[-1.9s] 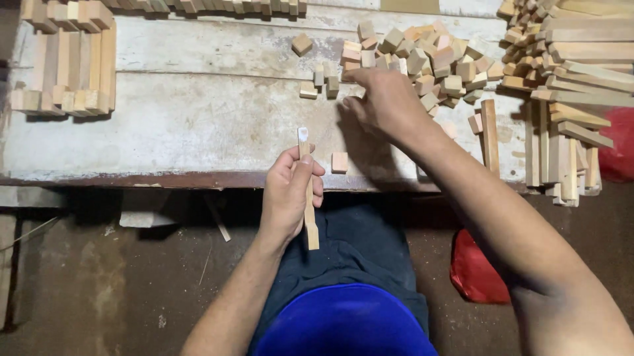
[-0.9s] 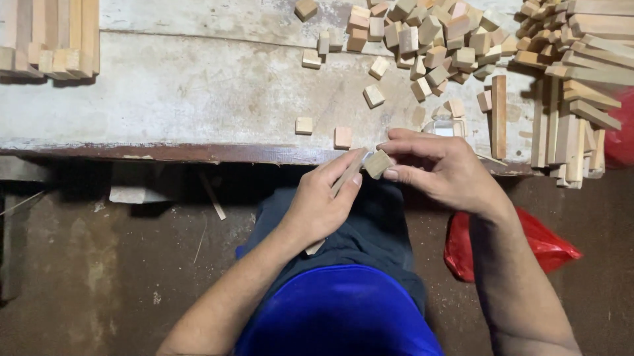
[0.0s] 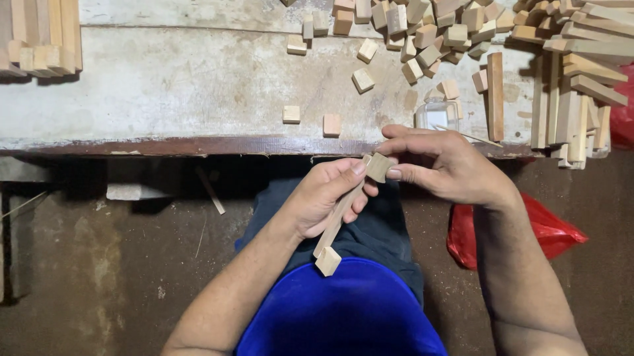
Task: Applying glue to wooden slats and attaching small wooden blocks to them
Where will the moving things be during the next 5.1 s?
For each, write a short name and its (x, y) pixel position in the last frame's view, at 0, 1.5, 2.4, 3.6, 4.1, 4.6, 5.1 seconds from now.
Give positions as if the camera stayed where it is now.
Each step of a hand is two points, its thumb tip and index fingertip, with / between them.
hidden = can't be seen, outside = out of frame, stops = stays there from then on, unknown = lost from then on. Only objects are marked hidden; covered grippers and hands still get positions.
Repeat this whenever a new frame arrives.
wooden slat with end block: (342, 210) (344, 215) (349, 214) (356, 214) (355, 214) (350, 214) (308, 168)
small wooden block: (378, 167) (379, 166) (384, 164) (378, 153) (370, 148) (367, 149) (292, 101)
left hand: (363, 164)/(375, 173) (360, 162)/(372, 175) (366, 161)/(378, 175) (361, 163)/(384, 162) (349, 150)/(373, 150) (351, 154)/(370, 160) (283, 114)/(308, 109)
right hand: (396, 175)/(381, 153) (387, 173)/(369, 154) (387, 170)/(363, 155) (388, 151)/(369, 151) (371, 144)/(365, 152) (371, 146)/(359, 150) (331, 175)/(335, 167)

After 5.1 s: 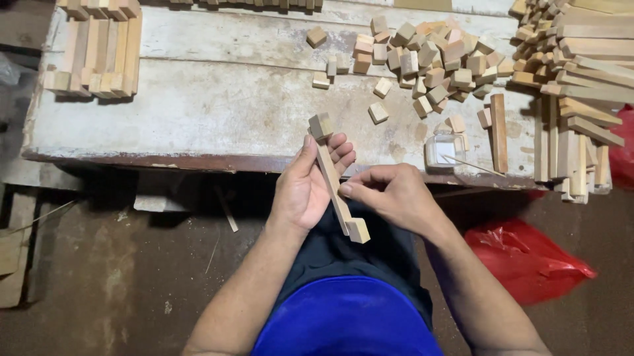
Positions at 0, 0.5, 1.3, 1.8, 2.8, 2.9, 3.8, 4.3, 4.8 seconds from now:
wooden slat with end block: (332, 183) (271, 137) (149, 47) stops
small wooden block: (321, 126) (257, 72) outside stops
plain wooden slat: (597, 90) (597, 90) (597, 90) (597, 90) (597, 90) (597, 90) (597, 90) (597, 90) (598, 103)
left hand: (309, 137)/(330, 134) (225, 116)/(248, 105) (156, 113)/(169, 110) (155, 109)/(167, 106) (317, 92)/(329, 80) (347, 107)/(351, 93) (446, 128)/(435, 106) (452, 131)/(442, 111) (450, 132)/(447, 117)
right hand: (347, 194)/(350, 187) (289, 143)/(302, 145) (172, 57)/(191, 64) (167, 54)/(176, 61) (344, 126)/(343, 103) (383, 132)/(379, 113) (516, 125)/(518, 120) (544, 122)/(546, 121) (585, 99)/(590, 109)

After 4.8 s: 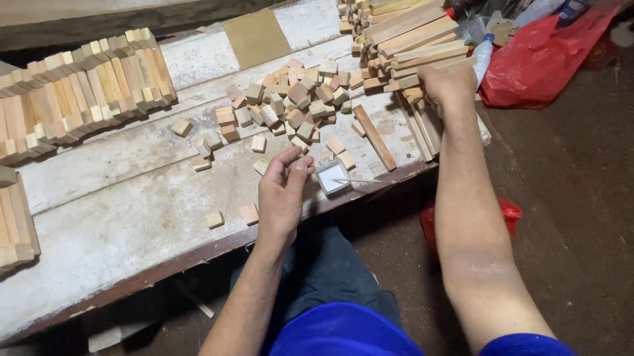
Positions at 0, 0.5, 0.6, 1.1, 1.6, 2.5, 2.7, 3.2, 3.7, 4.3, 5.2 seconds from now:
plain wooden slat: (436, 73) (337, 158) (302, 194) (273, 210) (271, 222) (280, 220) (287, 218) (293, 226) (293, 226) (292, 218) (271, 196)
thin glue applicator stick: (359, 181) (359, 181) (359, 181) (352, 173) (352, 162) (343, 160) (348, 161) (328, 182) (324, 183) (329, 187) (312, 233)
left hand: (301, 166)/(301, 151) (294, 169)/(299, 154) (302, 175)/(295, 157) (268, 189)/(276, 178) (266, 190)/(283, 184) (277, 197)/(287, 189) (281, 200)/(291, 186) (290, 202)/(301, 187) (290, 204)/(302, 189) (287, 197)/(298, 183) (262, 178)/(271, 163)
right hand: (424, 75)/(437, 79) (344, 185)/(346, 191) (311, 222)/(319, 223) (364, 165)/(368, 146) (366, 170)/(367, 165) (360, 166)/(361, 170) (368, 168)/(367, 174) (346, 184)/(345, 185) (344, 184)/(343, 187) (346, 190)/(345, 187) (335, 237)/(333, 227)

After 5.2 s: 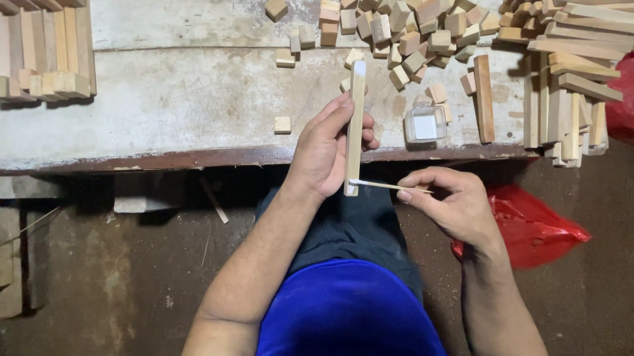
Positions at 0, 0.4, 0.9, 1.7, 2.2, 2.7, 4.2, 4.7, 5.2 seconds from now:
plain wooden slat: (355, 129) (355, 128) (355, 128) (359, 141) (356, 144) (359, 132) (353, 192) (351, 202) (349, 205)
thin glue applicator stick: (389, 186) (392, 195) (388, 197) (462, 131) stops
small wooden block: hidden hidden hidden hidden hidden (413, 112) (399, 149) (397, 154) (395, 159)
left hand: (347, 103)/(358, 90) (348, 103)/(360, 90) (348, 102)/(361, 91) (358, 113)/(368, 103) (357, 112)/(367, 101) (363, 126)/(367, 102) (376, 142)/(389, 151) (376, 149)/(387, 160) (376, 154)/(385, 165)
right hand: (399, 198)/(401, 187) (401, 207)/(403, 193) (398, 211)/(400, 197) (455, 110)/(465, 97) (444, 59)/(445, 33) (418, 120)/(411, 104) (405, 152)/(398, 131) (401, 157)/(391, 135) (400, 160)/(381, 143)

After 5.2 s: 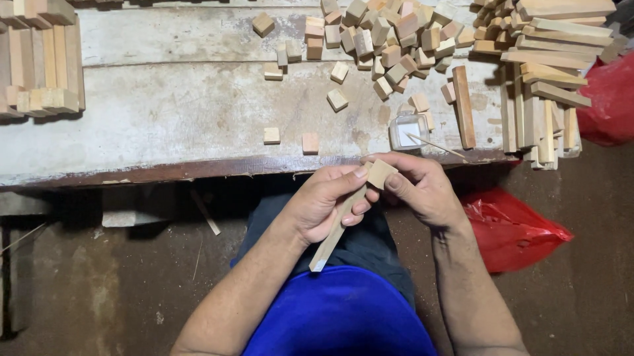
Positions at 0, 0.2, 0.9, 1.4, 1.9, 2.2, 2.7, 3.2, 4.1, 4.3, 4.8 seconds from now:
plain wooden slat: (340, 220) (340, 221) (349, 224) (351, 222) (348, 217) (349, 217) (351, 214) (353, 211) (336, 180) (347, 207) (328, 248)
small wooden block: (381, 174) (381, 177) (380, 169) (375, 163) (364, 153) (361, 157) (361, 147) (361, 145) (305, 132) (304, 194) (296, 272)
left hand: (363, 170)/(373, 180) (364, 172)/(372, 184) (364, 169)/(375, 179) (361, 165)/(372, 173) (349, 158)/(369, 158) (345, 157)/(367, 160) (346, 157)/(363, 157) (351, 166)/(375, 165) (309, 158)/(329, 133) (297, 152)/(341, 159) (350, 237)/(365, 208)
right hand: (386, 175)/(368, 159) (388, 177)/(370, 161) (385, 172)/(367, 163) (380, 163)/(363, 161) (365, 150)/(366, 161) (363, 153)/(364, 164) (360, 148)/(358, 158) (366, 141)/(369, 152) (354, 202)/(350, 200) (374, 221)/(375, 222) (360, 218)/(367, 217)

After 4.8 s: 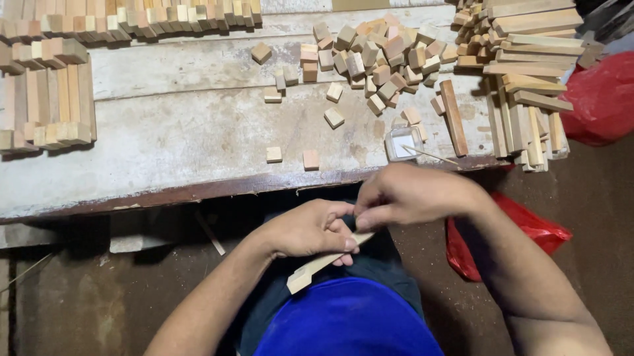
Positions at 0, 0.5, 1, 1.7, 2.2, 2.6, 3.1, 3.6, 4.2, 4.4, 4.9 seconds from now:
plain wooden slat: (330, 257) (295, 205) (287, 197) (335, 225) (339, 231) (337, 235) stops
small wooden block: (299, 282) (293, 253) (289, 248) (320, 278) (331, 287) (328, 290) stops
small wooden block: (290, 75) (290, 75) (303, 82) (361, 173) (360, 184) (359, 189) (365, 193) stops
left hand: (350, 246)/(363, 218) (298, 181)/(299, 169) (290, 170)/(291, 155) (339, 180)/(355, 177) (349, 188)/(363, 188) (351, 190)/(366, 192) (351, 195)/(367, 199) stops
right hand: (359, 226)/(365, 225) (341, 96)/(341, 83) (314, 96)/(322, 84) (369, 192)/(379, 159) (363, 197)/(374, 172) (363, 202)/(373, 176) (371, 204)/(364, 185) (372, 202)/(364, 182) (373, 201)/(368, 180) (371, 201)/(366, 180) (374, 195)/(360, 183)

